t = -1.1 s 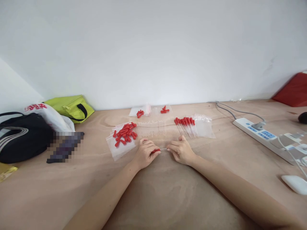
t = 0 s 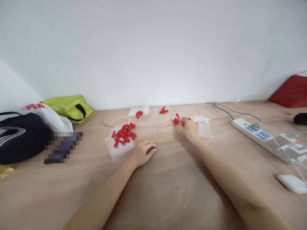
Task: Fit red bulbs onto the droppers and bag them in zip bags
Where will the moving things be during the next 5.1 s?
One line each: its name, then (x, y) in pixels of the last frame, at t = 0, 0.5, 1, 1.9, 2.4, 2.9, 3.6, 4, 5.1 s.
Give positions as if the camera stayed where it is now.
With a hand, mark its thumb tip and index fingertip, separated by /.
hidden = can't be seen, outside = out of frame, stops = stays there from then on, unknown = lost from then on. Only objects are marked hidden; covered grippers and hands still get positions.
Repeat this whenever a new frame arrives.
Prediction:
red rubber bulb: hidden hidden hidden (155, 147) (156, 146) (158, 151) (155, 151) (155, 151) (179, 120)
clear glass dropper tube: hidden hidden hidden (169, 142) (164, 146) (164, 150) (163, 150) (162, 150) (182, 128)
left hand: (156, 149)/(157, 149) (156, 149)/(157, 149) (137, 137)/(131, 139) (153, 149)/(153, 146) (157, 146)/(157, 147) (160, 151)/(161, 153) (160, 152)/(159, 154) (160, 151)/(160, 153) (155, 148)/(156, 146)
right hand: (181, 123)/(180, 124) (178, 124)/(179, 125) (165, 129)/(165, 127) (173, 145)/(170, 144) (169, 147)/(166, 146) (170, 147)/(164, 148) (166, 150)/(163, 152) (164, 150)/(162, 153) (182, 125)/(182, 127)

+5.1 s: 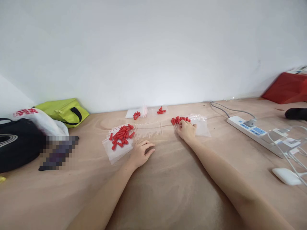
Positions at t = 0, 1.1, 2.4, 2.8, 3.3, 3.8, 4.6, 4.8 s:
red rubber bulb: hidden (139, 136) (157, 150) (156, 151) (154, 153) (158, 140) (168, 122) (163, 122)
clear glass dropper tube: hidden (159, 127) (163, 149) (162, 150) (161, 151) (165, 142) hidden hidden
left hand: (154, 149)/(155, 147) (139, 137)/(139, 136) (157, 150)/(159, 152) (158, 151)/(157, 153) (158, 153)/(158, 154) (154, 148)/(154, 142) (157, 153)/(159, 147) (149, 145)/(149, 143)
right hand: (180, 125)/(180, 126) (161, 129)/(162, 131) (168, 147)/(162, 147) (167, 150)/(163, 151) (164, 150)/(162, 154) (169, 143)/(166, 143) (170, 126)/(171, 126) (162, 128)/(163, 128)

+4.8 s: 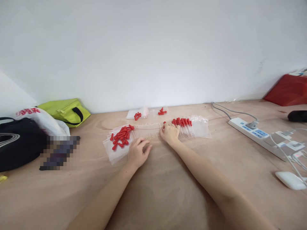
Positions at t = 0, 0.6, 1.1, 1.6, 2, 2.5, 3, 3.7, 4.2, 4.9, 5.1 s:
red rubber bulb: (165, 123) (163, 125) (165, 123) (172, 123) stops
red rubber bulb: hidden hidden hidden (145, 132) (150, 137) (150, 136) (152, 146) (154, 149) (154, 152) stops
clear glass dropper tube: hidden hidden hidden hidden hidden (167, 128) (164, 144) (161, 148) (160, 151) (159, 153) (159, 153)
pile of red bulbs: (122, 137) (125, 135) (132, 131) (140, 133) (139, 133) stops
stack of clear zip bags: (117, 150) (121, 149) (127, 147) (131, 144) (132, 145) (126, 145) stops
left hand: (150, 145)/(149, 144) (121, 133)/(117, 128) (135, 134)/(135, 128) (140, 133)/(139, 128) (143, 144)/(140, 131) (151, 137)/(150, 136) (152, 146)/(152, 144) (154, 149)/(156, 151) (156, 152)/(156, 154) stops
right hand: (164, 129)/(164, 129) (140, 140)/(142, 140) (168, 130)/(165, 129) (170, 129)/(171, 129) (170, 129)/(173, 131) (170, 130)/(172, 131) (168, 144)/(167, 146) (166, 148)/(160, 148) (166, 149)/(162, 151) (162, 153)/(161, 156) (160, 153)/(161, 156)

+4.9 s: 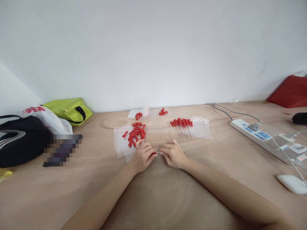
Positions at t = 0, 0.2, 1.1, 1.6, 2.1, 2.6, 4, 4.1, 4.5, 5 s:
red rubber bulb: (153, 154) (153, 154) (174, 122) hidden hidden hidden hidden hidden hidden hidden
clear glass dropper tube: (159, 153) (159, 153) (176, 129) hidden hidden hidden hidden hidden hidden hidden
red rubber bulb: hidden hidden hidden (135, 142) (143, 141) (154, 148) (153, 153) (153, 153) (153, 147) (178, 119)
clear glass dropper tube: hidden hidden hidden hidden (174, 131) (163, 145) (161, 151) (161, 151) (159, 148) (181, 127)
left hand: (157, 153)/(156, 155) (157, 153)/(156, 155) (149, 146)/(148, 142) (141, 141)/(137, 140) (144, 142)/(143, 142) (153, 148)/(156, 148) (157, 152)/(157, 154) (157, 152)/(157, 154) (154, 148)/(155, 146) (145, 143)/(143, 140)
right hand: (161, 152)/(161, 155) (160, 152)/(161, 156) (178, 127)/(178, 128) (171, 129)/(174, 130) (173, 133)/(173, 133) (170, 148)/(164, 147) (165, 151)/(162, 153) (164, 151)/(161, 153) (163, 150)/(161, 151) (179, 123)/(179, 124)

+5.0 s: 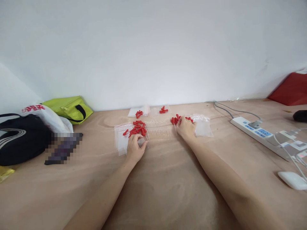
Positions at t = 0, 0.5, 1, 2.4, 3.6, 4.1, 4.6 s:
red rubber bulb: hidden (134, 140) (134, 141) (155, 145) (155, 151) (154, 144) (169, 120)
clear glass dropper tube: hidden hidden (166, 127) (163, 144) (162, 150) (161, 144) (171, 127)
left hand: (145, 141)/(143, 138) (138, 137)/(137, 136) (137, 140)/(135, 139) (156, 146)/(158, 146) (158, 150)/(158, 152) (154, 144)/(156, 141) (151, 145)/(150, 146)
right hand: (179, 121)/(180, 122) (169, 127)/(170, 128) (167, 127)/(169, 130) (168, 146)/(162, 145) (166, 149)/(163, 151) (164, 145)/(163, 146) (171, 124)/(171, 124)

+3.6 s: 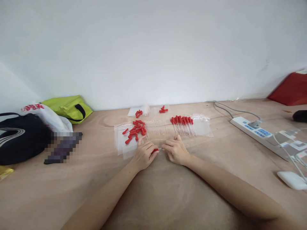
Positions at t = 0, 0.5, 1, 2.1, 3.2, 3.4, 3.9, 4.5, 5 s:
red rubber bulb: (155, 150) (154, 143) (169, 120) hidden hidden hidden hidden hidden hidden
clear glass dropper tube: (162, 149) (161, 143) (171, 126) hidden hidden hidden hidden hidden hidden
red rubber bulb: hidden hidden hidden (139, 138) (155, 146) (156, 148) (156, 149) (155, 151) (164, 128)
clear glass dropper tube: hidden hidden hidden (163, 125) (163, 144) (163, 146) (163, 148) (162, 150) (170, 134)
left hand: (158, 150)/(158, 152) (154, 144)/(156, 141) (151, 145)/(150, 145) (143, 137)/(141, 138) (156, 146)/(156, 148) (157, 147)/(158, 150) (158, 149)/(158, 151) (159, 151)/(159, 152) (151, 143)/(151, 140)
right hand: (166, 148)/(163, 150) (164, 145)/(163, 146) (171, 124)/(171, 124) (166, 129)/(168, 130) (169, 145)/(165, 144) (170, 145)/(165, 145) (171, 147)/(165, 147) (166, 149)/(163, 151) (172, 135)/(172, 137)

